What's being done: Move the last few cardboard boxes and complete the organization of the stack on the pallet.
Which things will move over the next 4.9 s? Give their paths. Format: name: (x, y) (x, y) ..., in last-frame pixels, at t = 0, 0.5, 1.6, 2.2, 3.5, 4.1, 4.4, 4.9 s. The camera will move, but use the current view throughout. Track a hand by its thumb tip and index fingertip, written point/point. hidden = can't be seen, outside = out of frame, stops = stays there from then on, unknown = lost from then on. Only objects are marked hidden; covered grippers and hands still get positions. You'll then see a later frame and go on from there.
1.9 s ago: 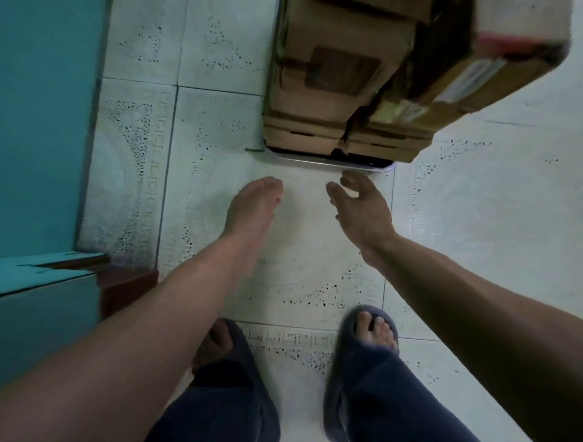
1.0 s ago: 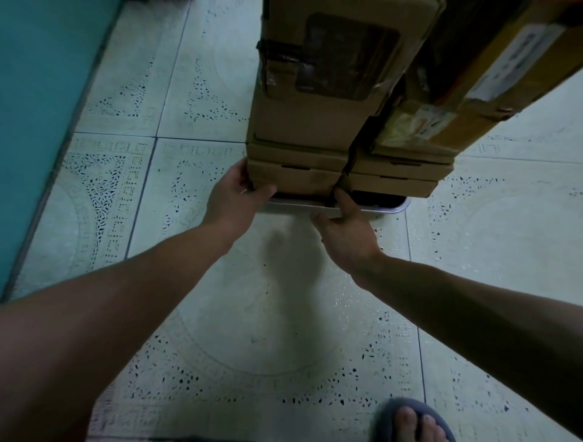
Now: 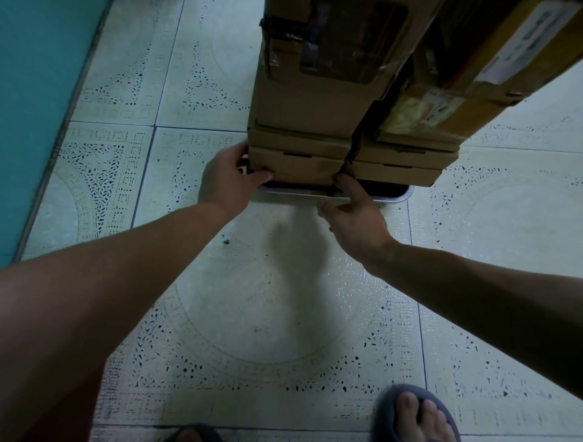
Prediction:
left hand: (271, 173)/(258, 143) (268, 164)/(247, 115) (273, 141)/(253, 90) (271, 141)/(254, 98) (290, 91)/(280, 60) (309, 11)/outside outside outside
right hand: (321, 201)/(331, 173) (328, 196)/(349, 152) (339, 169)/(350, 124) (342, 170)/(351, 123) (371, 87)/(369, 64) (416, 73)/(434, 34) (450, 46)/outside (414, 1)/outside

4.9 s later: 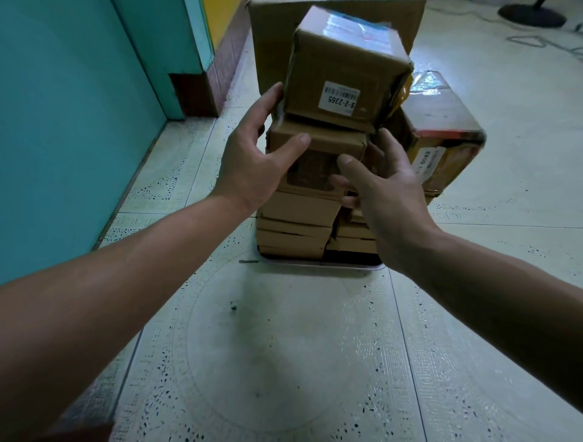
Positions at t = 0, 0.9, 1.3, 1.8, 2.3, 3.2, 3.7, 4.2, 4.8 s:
cardboard box with white and blue shipping label: (348, 69) (334, 75) (331, 76) (330, 107) stops
left hand: (306, 133)/(279, 88) (292, 140)/(269, 114) (289, 141)/(264, 117) (289, 143)/(262, 119) (250, 154)/(252, 133) (271, 224)/(265, 193) (273, 226)/(266, 197) (272, 233)/(258, 199) (271, 233)/(257, 203)
right hand: (344, 153)/(383, 117) (356, 151)/(371, 120) (360, 156)/(369, 123) (358, 165)/(371, 135) (357, 190)/(361, 171) (329, 240)/(333, 217) (331, 242)/(334, 215) (330, 247)/(326, 225) (333, 250)/(329, 229)

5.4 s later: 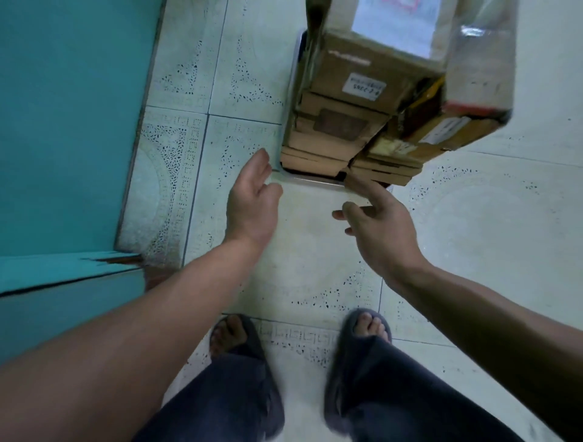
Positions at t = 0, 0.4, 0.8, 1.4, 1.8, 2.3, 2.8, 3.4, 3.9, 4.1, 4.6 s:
cardboard box with white and blue shipping label: (383, 50) (383, 50) (383, 50) (383, 50) (383, 50) (383, 50) (383, 50) (365, 23) (359, 12) (361, 5) outside
narrow cardboard box with red tape: (474, 77) (474, 77) (474, 77) (474, 77) (474, 77) (474, 77) (474, 77) (474, 77) (474, 77) (474, 77) (457, 72)
left hand: (272, 191)/(263, 152) (251, 182)/(231, 129) (273, 8)/outside outside outside outside outside/(381, 84) outside outside outside (482, 66)/(466, 94)
right hand: (349, 201)/(348, 171) (384, 206)/(367, 160) (421, 46)/(378, 17) outside outside outside outside outside outside outside outside

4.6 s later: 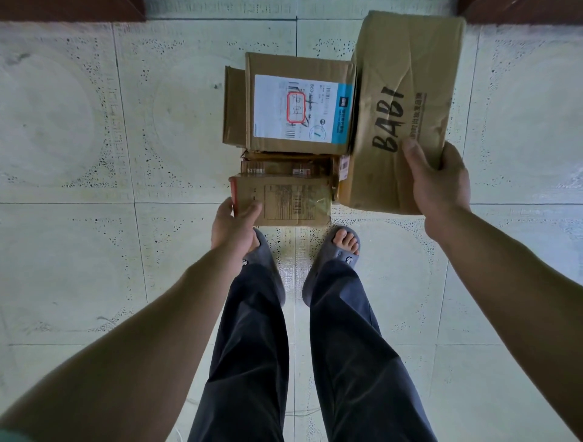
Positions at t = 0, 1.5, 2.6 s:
narrow cardboard box with red tape: (282, 200) (292, 182) (289, 183)
left hand: (257, 198)/(250, 198) (256, 127)/(261, 136) (225, 164)/(245, 181)

